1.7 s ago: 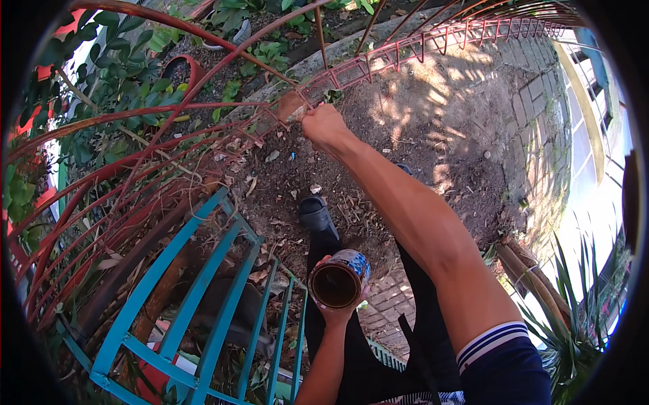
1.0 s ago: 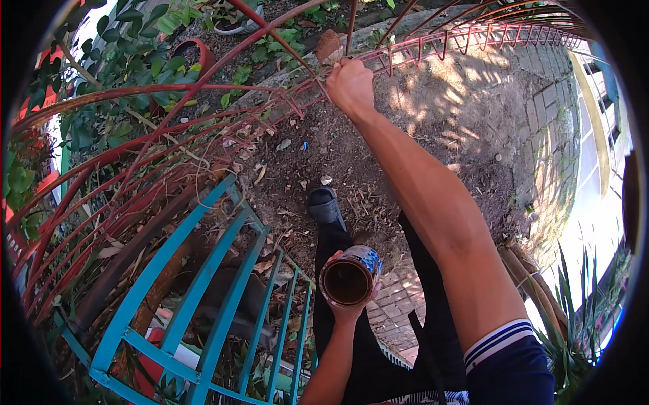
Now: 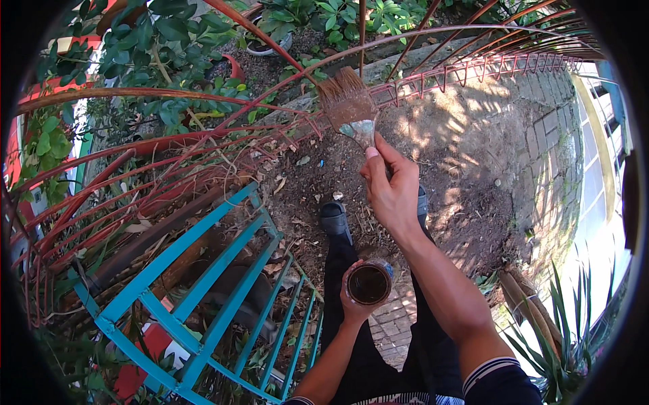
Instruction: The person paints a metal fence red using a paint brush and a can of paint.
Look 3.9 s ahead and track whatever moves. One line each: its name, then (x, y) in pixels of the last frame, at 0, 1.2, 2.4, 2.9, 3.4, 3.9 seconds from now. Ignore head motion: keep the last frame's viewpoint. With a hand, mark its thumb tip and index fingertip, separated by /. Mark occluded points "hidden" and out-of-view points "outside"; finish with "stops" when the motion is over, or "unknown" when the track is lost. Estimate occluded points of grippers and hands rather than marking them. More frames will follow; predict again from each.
paint brush: (356, 124) (324, 101) (356, 86) (336, 88) (313, 109) (340, 90)
open blue-labelled paint can: (369, 281) (345, 330) (355, 330) stops
left hand: (389, 294)/(359, 265) (372, 340)/(334, 318) (383, 335)/(337, 320) (388, 334)/(339, 320) stops
right hand: (368, 151)/(367, 136) (339, 122)/(336, 119) (363, 109)/(355, 115) (360, 100)/(355, 107) (337, 119)/(336, 133) (358, 107)/(351, 116)

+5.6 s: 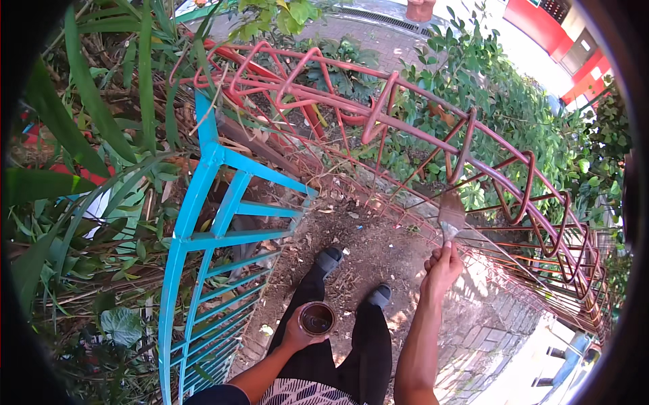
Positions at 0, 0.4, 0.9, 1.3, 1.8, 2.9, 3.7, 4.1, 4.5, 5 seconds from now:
paint brush: (449, 226) (433, 218) (408, 218) (429, 222) (436, 233) (424, 223) (421, 278) (438, 306) (416, 301) (431, 249)
open blue-labelled paint can: (316, 319) (316, 318) (327, 315) (336, 311) (333, 303) hidden (341, 281) (358, 305) (316, 269) (313, 260)
left hand: (329, 336)/(312, 306) (326, 336)/(312, 307) (337, 334)/(323, 303) (347, 330)/(333, 297) (344, 323)/(330, 289) (367, 244)/(353, 205) (359, 283)/(357, 238) (354, 334)/(365, 278) (313, 306)/(320, 242) (325, 299)/(305, 235)
right hand: (449, 242)/(447, 234) (429, 231)/(424, 236) (410, 232)/(406, 245) (428, 236)/(420, 244) (433, 247)/(426, 254) (421, 236)/(411, 244) (415, 293)/(407, 295) (431, 321)/(416, 321) (408, 312)/(395, 309) (428, 255)/(418, 258)

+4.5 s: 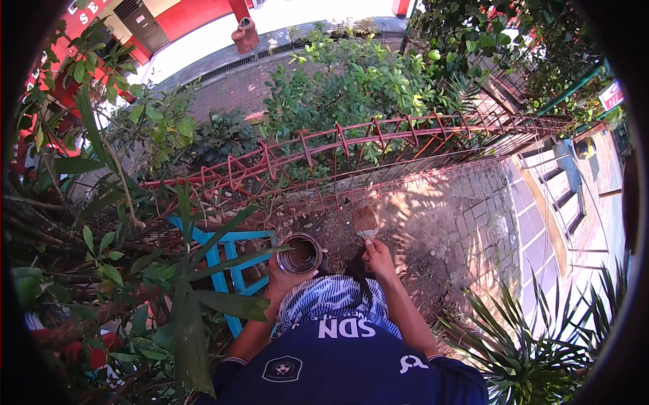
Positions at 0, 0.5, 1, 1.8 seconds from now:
paint brush: (367, 231) (354, 201) (331, 185) (340, 174)
open blue-labelled paint can: (300, 255) (296, 254) (297, 290) (292, 275)
left hand: (315, 273)/(291, 241) (318, 266)/(282, 246) (322, 290)/(286, 288) (318, 275)/(276, 273)
right hand: (368, 239)/(362, 244) (356, 206)/(352, 212) (334, 188)/(335, 192) (343, 177)/(343, 185)

